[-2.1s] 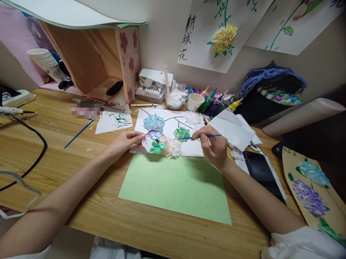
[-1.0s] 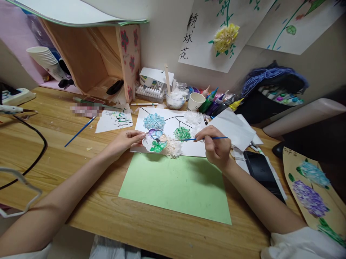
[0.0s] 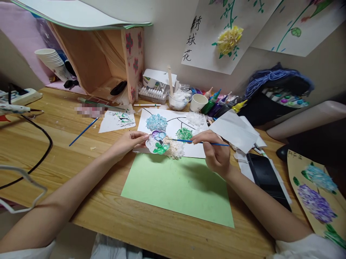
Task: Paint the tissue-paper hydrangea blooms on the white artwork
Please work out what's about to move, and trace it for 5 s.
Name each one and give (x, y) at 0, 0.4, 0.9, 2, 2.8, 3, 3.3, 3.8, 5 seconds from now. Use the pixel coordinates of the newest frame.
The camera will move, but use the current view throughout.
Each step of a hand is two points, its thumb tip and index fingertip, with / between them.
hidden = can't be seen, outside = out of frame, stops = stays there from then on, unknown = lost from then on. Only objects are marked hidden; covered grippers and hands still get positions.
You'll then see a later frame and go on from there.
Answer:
blue paintbrush: (197, 142) (218, 141) (198, 141) (197, 143) (197, 141) (212, 138) (195, 145) (196, 143) (206, 137)
right hand: (202, 143)/(192, 144) (219, 138)/(206, 142) (204, 138)/(195, 143) (199, 142)/(193, 146) (202, 139)/(194, 144) (216, 135)/(204, 140) (203, 145)/(192, 147) (204, 143)/(193, 144) (209, 134)/(199, 140)

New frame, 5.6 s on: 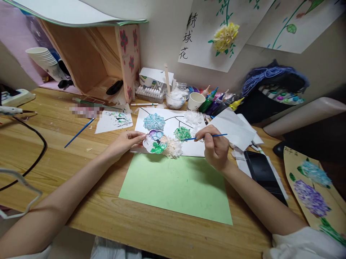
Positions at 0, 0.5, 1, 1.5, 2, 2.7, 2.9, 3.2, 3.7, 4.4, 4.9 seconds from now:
blue paintbrush: (203, 137) (194, 144) (197, 142) (204, 139) (202, 139) (199, 141) (199, 141) (197, 140) (200, 138) (217, 135) (201, 139)
right hand: (206, 134)/(197, 140) (199, 143)/(190, 146) (204, 141)/(193, 144) (207, 136)/(198, 142) (205, 136)/(196, 142) (203, 138)/(194, 144) (203, 138)/(194, 143) (201, 138)/(193, 143) (209, 138)/(197, 140) (219, 133)/(205, 137) (206, 135)/(196, 143)

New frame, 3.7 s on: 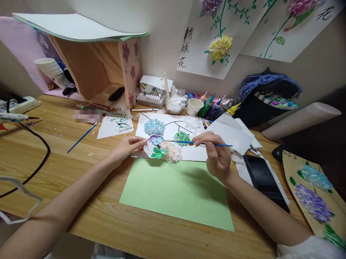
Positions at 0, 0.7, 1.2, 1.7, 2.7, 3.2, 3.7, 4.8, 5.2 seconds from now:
blue paintbrush: (199, 143) (215, 140) (200, 144) (203, 142) (192, 148) (201, 146) (206, 144) (199, 145) (200, 145)
right hand: (207, 143)/(196, 145) (217, 138)/(204, 142) (204, 140)/(195, 147) (207, 136)/(197, 144) (198, 148)/(189, 150) (207, 142)/(198, 149) (210, 140)/(201, 148) (206, 143)/(195, 146) (209, 143)/(198, 147)

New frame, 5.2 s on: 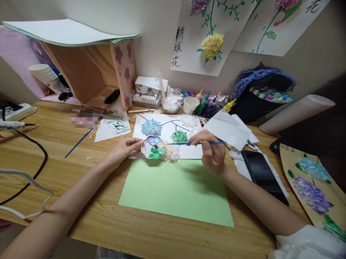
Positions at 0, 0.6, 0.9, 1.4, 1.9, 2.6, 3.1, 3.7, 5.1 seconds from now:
blue paintbrush: (195, 143) (198, 143) (198, 143) (197, 144) (197, 145) (204, 141) (201, 145) (204, 145) (206, 142)
right hand: (204, 141)/(193, 145) (202, 139)/(195, 146) (201, 139)/(195, 147) (200, 139)/(193, 147) (202, 144)/(191, 146) (209, 137)/(200, 145) (203, 141)/(196, 149) (209, 143)/(198, 146) (211, 137)/(202, 145)

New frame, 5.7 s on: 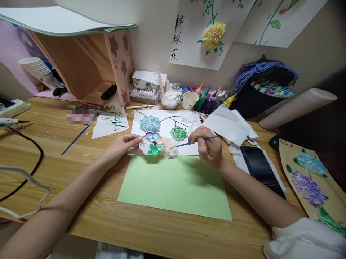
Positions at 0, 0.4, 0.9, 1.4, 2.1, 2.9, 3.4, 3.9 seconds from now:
flower-shaped paint palette: (151, 144) (151, 144) (152, 144) (152, 144) (151, 144) (142, 134) (146, 138) (147, 138)
blue paintbrush: (195, 142) (197, 141) (195, 143) (196, 141) (188, 142) (211, 148) (205, 158) (205, 160)
left hand: (144, 138)/(144, 141) (144, 139)/(145, 141) (145, 139)/(144, 141) (145, 138)/(144, 141) (144, 139)/(144, 141) (134, 130)/(135, 132) (140, 134)/(139, 134) (141, 134)/(141, 135)
right hand: (198, 138)/(192, 145) (200, 137)/(194, 144) (198, 139)/(192, 146) (198, 138)/(192, 145) (192, 143)/(182, 145) (211, 148)/(208, 148) (201, 158)/(196, 158) (199, 160)/(196, 160)

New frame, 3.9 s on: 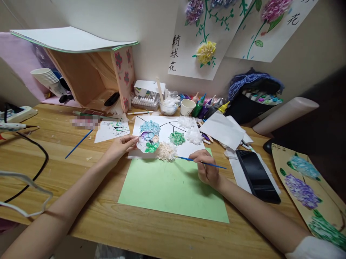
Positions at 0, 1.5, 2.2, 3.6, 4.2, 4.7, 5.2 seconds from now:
right hand: (196, 162)/(192, 162) (206, 160)/(197, 160) (201, 162)/(193, 164) (198, 163)/(189, 161) (198, 162)/(190, 159) stops

